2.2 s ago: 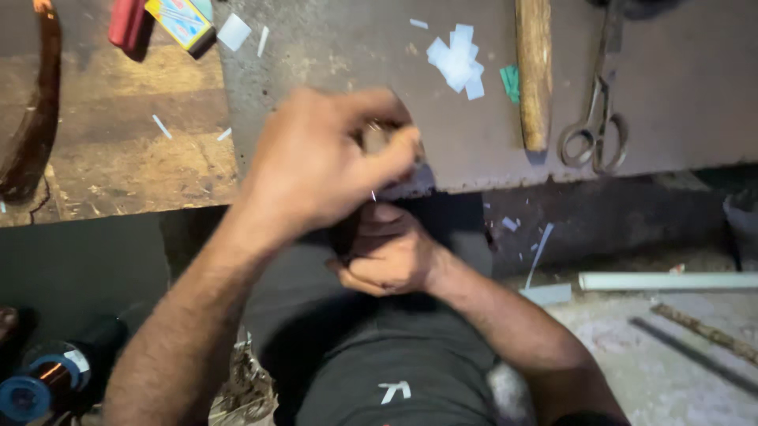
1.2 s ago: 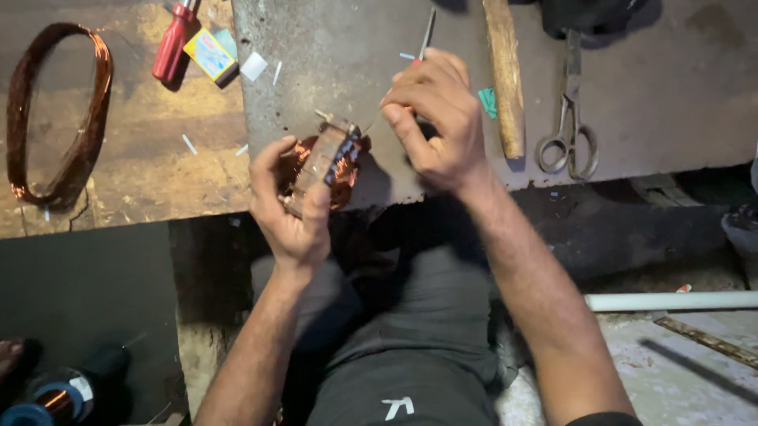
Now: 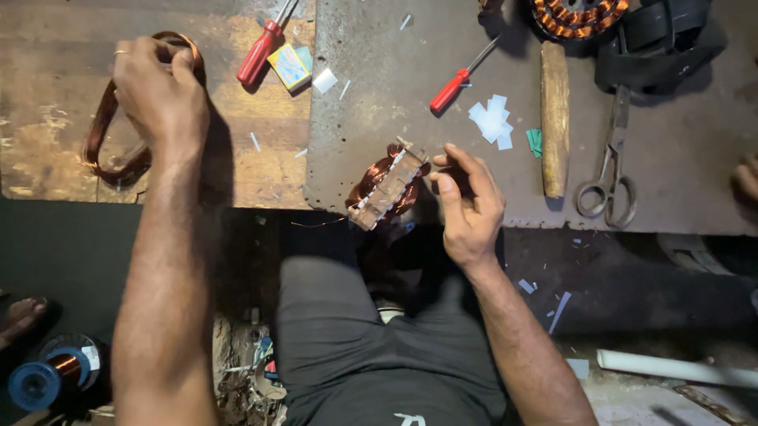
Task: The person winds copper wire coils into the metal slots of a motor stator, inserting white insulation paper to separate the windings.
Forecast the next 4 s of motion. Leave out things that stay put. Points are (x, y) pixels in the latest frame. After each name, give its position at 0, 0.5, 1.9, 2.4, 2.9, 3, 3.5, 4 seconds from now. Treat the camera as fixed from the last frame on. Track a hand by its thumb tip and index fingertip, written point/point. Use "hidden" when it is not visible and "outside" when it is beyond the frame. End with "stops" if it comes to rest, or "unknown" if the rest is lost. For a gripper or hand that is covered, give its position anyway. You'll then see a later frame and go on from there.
loop coil of copper wire: (133, 112) (130, 113) (334, 304) (390, 316) (411, 328) (419, 336) (430, 340) (424, 290)
left hand: (187, 56)/(171, 62) (199, 70)/(189, 67) (324, 290)/(340, 279) (355, 294)/(375, 288) (365, 313)/(370, 320) (341, 315)/(344, 324) (341, 329)/(338, 335) (354, 267)/(356, 294)
right hand: (444, 176)/(448, 147) (439, 178)/(440, 153) (370, 302)/(380, 254) (416, 294)/(402, 285) (445, 342)/(442, 326) (483, 362)/(485, 354) (527, 356)/(509, 358) (513, 293)/(499, 308)

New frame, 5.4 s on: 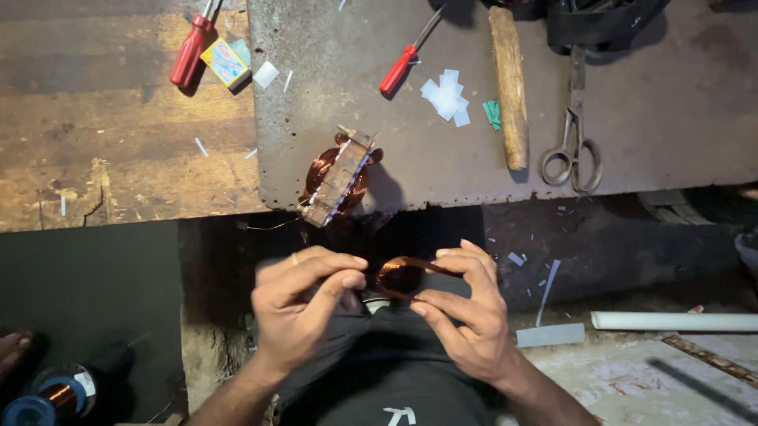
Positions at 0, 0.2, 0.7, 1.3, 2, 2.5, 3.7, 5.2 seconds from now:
metal motor stator with copper windings: (338, 178) (338, 178) (338, 178) (333, 170) (329, 176) (325, 178) (319, 174) (334, 173)
loop coil of copper wire: (417, 278) (453, 281) (479, 265) (388, 173) (381, 172) (374, 172) (383, 177) (389, 183)
left hand: (351, 272)/(359, 262) (325, 245)/(333, 234) (261, 120)/(270, 123) (319, 175)/(330, 156) (309, 156)/(308, 148) (302, 159)/(305, 155) (306, 151)/(304, 151) (386, 283)/(384, 274)
right hand: (417, 308)/(420, 294) (448, 309)/(454, 296) (466, 288)/(472, 279) (383, 197)/(384, 185) (368, 186)/(377, 183) (362, 188)/(372, 184) (401, 201)/(397, 186) (397, 290)/(405, 279)

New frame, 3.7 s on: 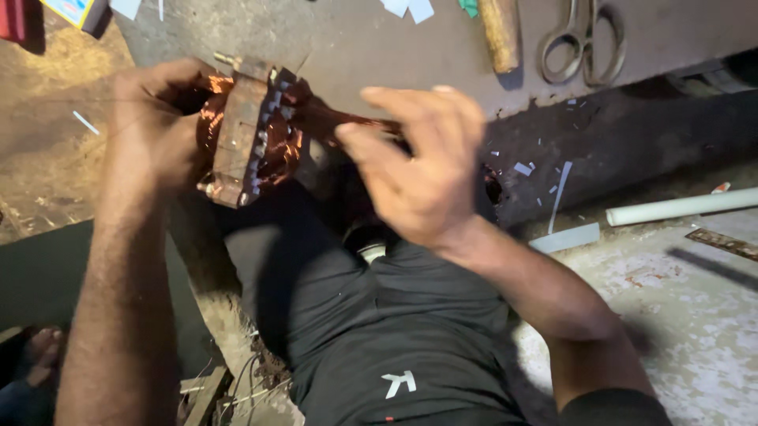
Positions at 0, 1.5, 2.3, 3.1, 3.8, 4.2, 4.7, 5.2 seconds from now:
metal motor stator with copper windings: (246, 134) (256, 133) (265, 135) (255, 132) (248, 134) (253, 134) (287, 114) (279, 116)
loop coil of copper wire: (332, 120) (334, 130) (341, 112) (345, 111) (342, 116) (342, 119) (231, 112) (332, 158)
left hand: (233, 101)/(230, 102) (355, 259)/(348, 252) (240, 109)/(237, 85) (245, 105)/(238, 111) (237, 105)/(230, 115) (210, 109)/(193, 61) outside (251, 101)/(252, 73)
right hand: (360, 149)/(348, 131) (372, 263)/(377, 252) (316, 143)/(331, 140) (316, 142)/(322, 137) (334, 164)/(291, 127) (336, 181)/(317, 148) (309, 128)/(297, 127) (338, 141)/(349, 99)

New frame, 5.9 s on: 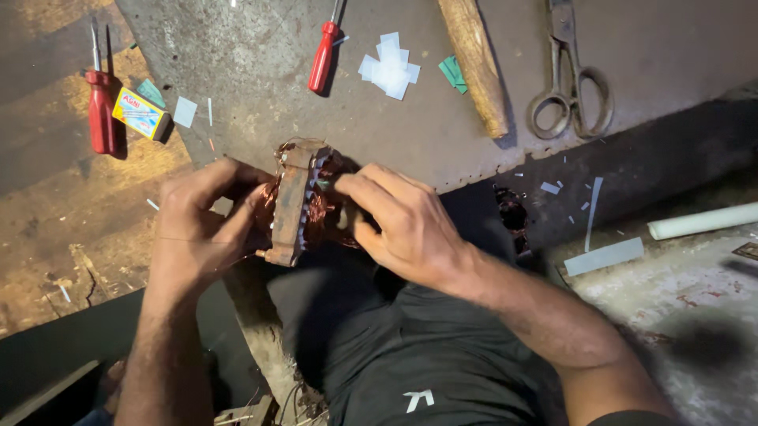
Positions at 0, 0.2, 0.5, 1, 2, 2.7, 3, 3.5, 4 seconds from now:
metal motor stator with copper windings: (296, 204) (297, 203) (296, 204) (288, 209) (298, 208) (278, 213) (278, 212) (285, 213) (287, 207)
loop coil of copper wire: (338, 219) (340, 219) (335, 220) (330, 218) (331, 217) (321, 211) (318, 211) (330, 218) (336, 218)
left hand: (263, 189)/(263, 186) (268, 190)/(267, 184) (264, 204)/(261, 193) (264, 217)/(269, 198) (264, 219)/(265, 209) (262, 234)/(258, 217) (264, 232)/(265, 216) (267, 242)/(262, 224) (273, 211)/(269, 192)
right hand: (362, 217)/(344, 180) (361, 216)/(342, 187) (361, 223)/(354, 213) (361, 229)/(347, 205) (343, 226)/(348, 210) (354, 222)/(338, 205) (353, 223)/(338, 205) (358, 210)/(343, 203) (361, 210)/(340, 203)

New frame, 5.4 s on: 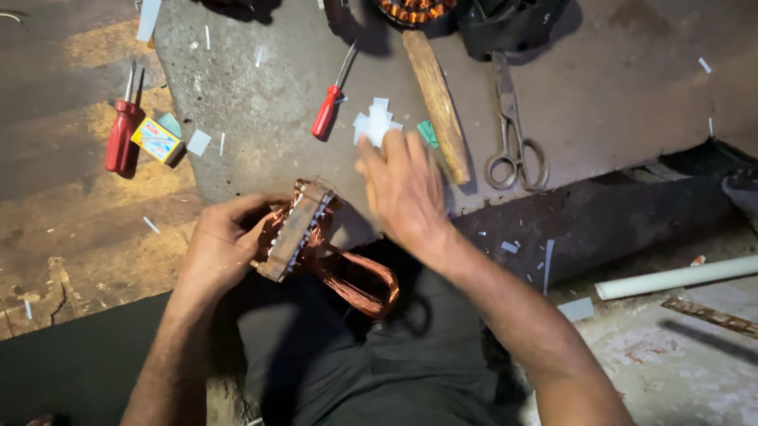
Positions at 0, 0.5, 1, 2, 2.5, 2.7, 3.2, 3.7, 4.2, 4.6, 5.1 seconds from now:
metal motor stator with copper windings: (296, 231) (299, 234) (299, 234) (299, 234) (299, 234) (299, 234) (300, 241) (297, 247) (297, 246) (298, 242) (315, 231)
loop coil of copper wire: (343, 275) (343, 270) (343, 270) (343, 270) (343, 270) (343, 270) (355, 285) (361, 294) (362, 288) stops
small white insulation paper piece: hidden (390, 234) (371, 306) (334, 318) (328, 243) (330, 245) (327, 247) hidden hidden hidden hidden
left hand: (279, 219)/(286, 203) (153, 263)/(141, 249) (357, 306)/(356, 295) (319, 328)/(312, 316) (173, 246)/(178, 248) (221, 236)/(216, 229) (286, 216)/(282, 207) (287, 236)/(278, 232) (284, 237)/(276, 231) (287, 239)/(281, 227) (325, 205)/(300, 176)
right hand: (360, 172)/(360, 142) (405, 250)/(395, 241) (376, 313)/(378, 297) (343, 321)/(342, 304) (338, 256)/(348, 250) (332, 255)/(348, 253) (345, 264)/(356, 262) (354, 256)/(353, 265) (347, 276)/(331, 253) (338, 284)/(327, 249) (386, 290)/(371, 290)

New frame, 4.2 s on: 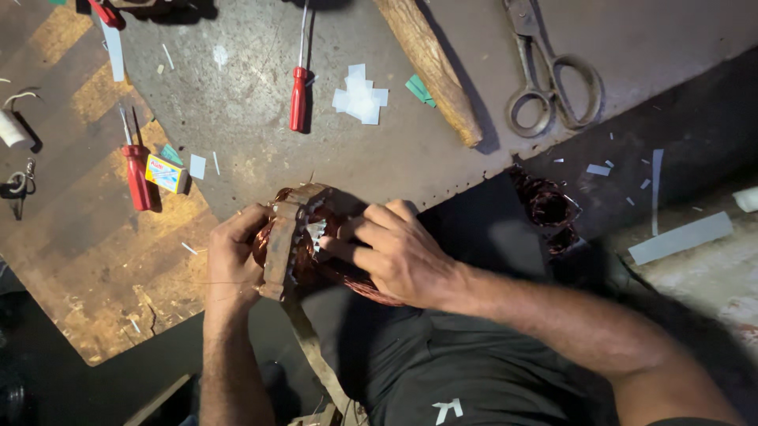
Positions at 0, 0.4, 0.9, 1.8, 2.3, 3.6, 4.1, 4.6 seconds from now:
metal motor stator with copper windings: (291, 241) (291, 238) (290, 232) (246, 234) (243, 237) (257, 253) (259, 253) (252, 261)
loop coil of copper wire: (355, 282) (354, 277) (366, 272) (330, 267) (355, 261) (342, 240) (347, 239) (347, 245)
left hand: (285, 229)/(278, 224) (288, 231)/(281, 219) (295, 202)/(270, 172) (202, 186)/(205, 181) (204, 206)/(199, 194) (232, 244)/(234, 233) (234, 236)/(231, 225) (266, 242)/(265, 201)
right hand: (349, 264)/(327, 243) (341, 274)/(322, 240) (399, 269)/(386, 269) (403, 262)/(383, 263) (442, 273)/(427, 264) (445, 223)/(442, 213) (445, 223)/(442, 213) (466, 229)/(460, 214)

